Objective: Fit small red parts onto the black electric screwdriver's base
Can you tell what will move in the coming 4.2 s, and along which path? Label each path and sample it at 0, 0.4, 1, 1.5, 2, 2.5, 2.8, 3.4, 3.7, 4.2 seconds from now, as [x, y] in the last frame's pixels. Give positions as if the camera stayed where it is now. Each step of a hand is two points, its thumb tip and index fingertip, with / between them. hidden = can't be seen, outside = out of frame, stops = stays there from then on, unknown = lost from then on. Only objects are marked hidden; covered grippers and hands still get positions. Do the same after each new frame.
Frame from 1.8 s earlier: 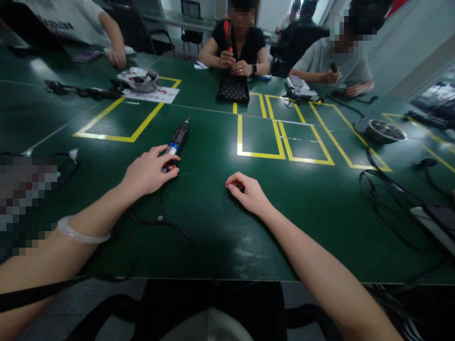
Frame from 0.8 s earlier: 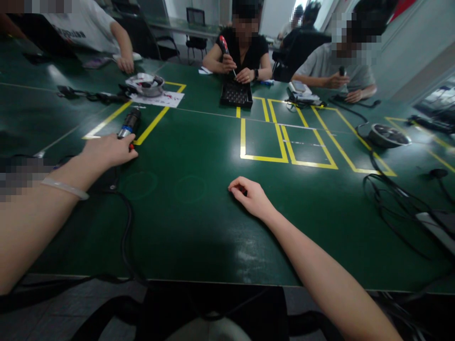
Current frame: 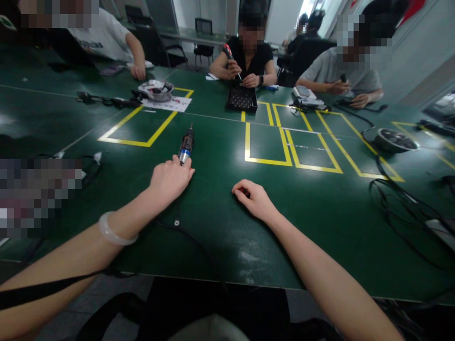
black electric screwdriver: [186, 152] [228, 165] [231, 167] [229, 168] [229, 169] [229, 168] [230, 168] [231, 167] [229, 167] [186, 149]
left hand: [194, 169]/[187, 163] [232, 188]/[230, 176] [232, 194]/[232, 172] [232, 197]/[229, 173] [233, 196]/[229, 173] [233, 197]/[232, 174] [232, 196]/[231, 174] [234, 195]/[234, 186] [230, 193]/[229, 186] [190, 173]/[188, 163]

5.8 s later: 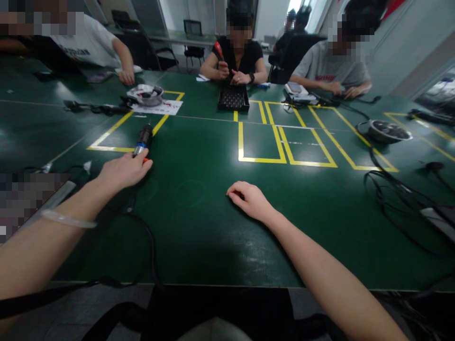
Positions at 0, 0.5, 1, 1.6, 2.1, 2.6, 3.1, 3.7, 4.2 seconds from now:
black electric screwdriver: [143, 144] [197, 159] [216, 163] [216, 164] [214, 165] [218, 168] stops
small red part: [146, 161] [200, 180] [226, 192] [227, 193] [228, 191] [230, 188] [228, 191] stops
left hand: [155, 160]/[147, 151] [208, 182]/[208, 175] [232, 194]/[233, 183] [227, 200]/[230, 180] [218, 198]/[218, 172] [224, 198]/[226, 187] [225, 193]/[226, 191] [224, 197]/[223, 183] [220, 201]/[219, 172]
right hand: [230, 194]/[228, 198] [230, 194]/[227, 198] [230, 189]/[232, 193] [224, 194]/[228, 190] [228, 190]/[227, 188] [228, 189]/[230, 186] [225, 192]/[230, 191] [229, 196]/[230, 193] [225, 197]/[226, 193]

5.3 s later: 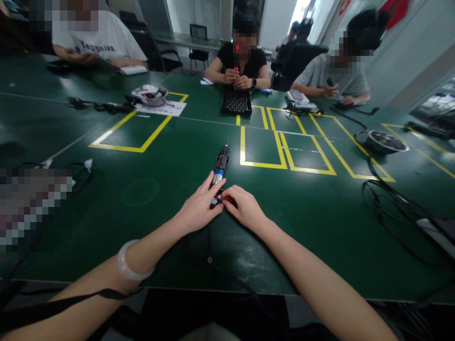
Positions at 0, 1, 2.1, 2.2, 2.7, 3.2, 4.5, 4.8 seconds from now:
black electric screwdriver: [220, 171] [218, 171] [133, 138] [130, 137] [128, 137] [132, 139] [220, 172] [219, 171]
small red part: [223, 198] [217, 196] hidden hidden [134, 156] hidden hidden hidden
left hand: [221, 204]/[224, 180] [221, 199]/[221, 193] [145, 158]/[141, 148] [141, 157]/[136, 144] [143, 163]/[129, 149] [147, 156]/[132, 152] [222, 192]/[220, 177] [222, 193]/[220, 176]

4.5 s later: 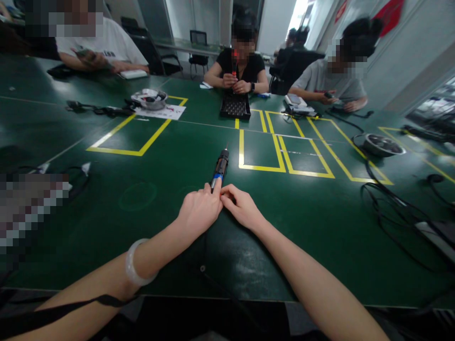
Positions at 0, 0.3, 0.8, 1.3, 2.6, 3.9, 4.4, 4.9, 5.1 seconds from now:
left hand: [221, 196]/[219, 181] [221, 197]/[219, 179] [222, 202]/[219, 181] [221, 205]/[219, 181] [222, 205]/[220, 184] [221, 207]/[218, 181] [222, 207]/[219, 182] [219, 205]/[219, 182] [219, 203]/[222, 187]
right hand: [223, 198]/[219, 197] [221, 199]/[220, 199] [220, 205]/[221, 203] [216, 205]/[219, 204] [228, 206]/[224, 200] [229, 206]/[224, 200] [223, 205]/[219, 205] stops

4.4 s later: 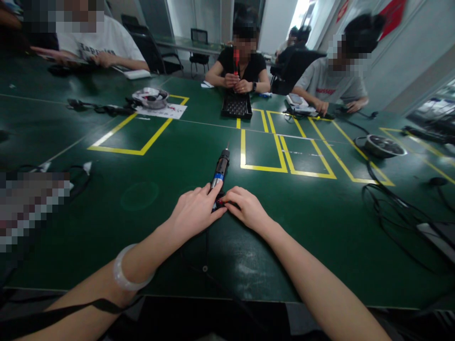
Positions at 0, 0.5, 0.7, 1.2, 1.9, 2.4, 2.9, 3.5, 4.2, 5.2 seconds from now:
black electric screwdriver: [220, 175] [219, 175] [219, 175] [219, 175] [160, 153] [131, 143] [133, 144] [196, 169] [222, 177] [221, 177]
small red part: [221, 202] [221, 202] [221, 202] [220, 200] hidden hidden [130, 159] [200, 189] [229, 201] [232, 203]
left hand: [224, 207]/[220, 182] [221, 205]/[221, 182] [221, 203]/[223, 187] [220, 201]/[222, 188] [163, 172]/[163, 162] [134, 161]/[129, 148] [137, 160]/[132, 148] [205, 191]/[200, 178] [226, 203]/[227, 192] [231, 209]/[225, 187]
right hand: [225, 204]/[221, 205] [223, 207]/[216, 204] [223, 207]/[217, 204] [225, 205]/[222, 202] [230, 203]/[226, 204] [229, 204]/[225, 206] [228, 204]/[224, 206] [228, 204]/[224, 204] [225, 205]/[228, 202] [231, 207]/[231, 201]

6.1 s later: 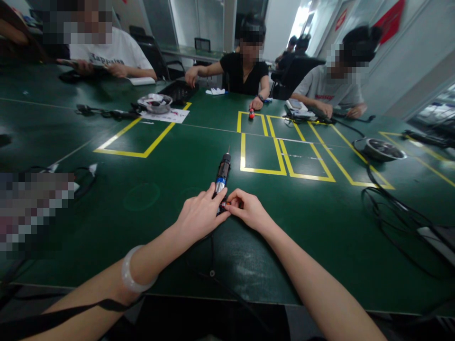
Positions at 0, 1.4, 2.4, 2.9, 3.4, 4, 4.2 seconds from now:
black electric screwdriver: [222, 179] [221, 178] [148, 144] [143, 143] [142, 144] [148, 147] [157, 151]
small red part: [227, 204] [220, 204] [166, 174] [145, 162] [146, 163] [149, 165] [159, 169]
left hand: [228, 210]/[225, 190] [223, 206]/[225, 192] [157, 162]/[154, 153] [151, 163]/[146, 152] [150, 162]/[145, 152] [154, 166]/[148, 158] [165, 170]/[158, 161]

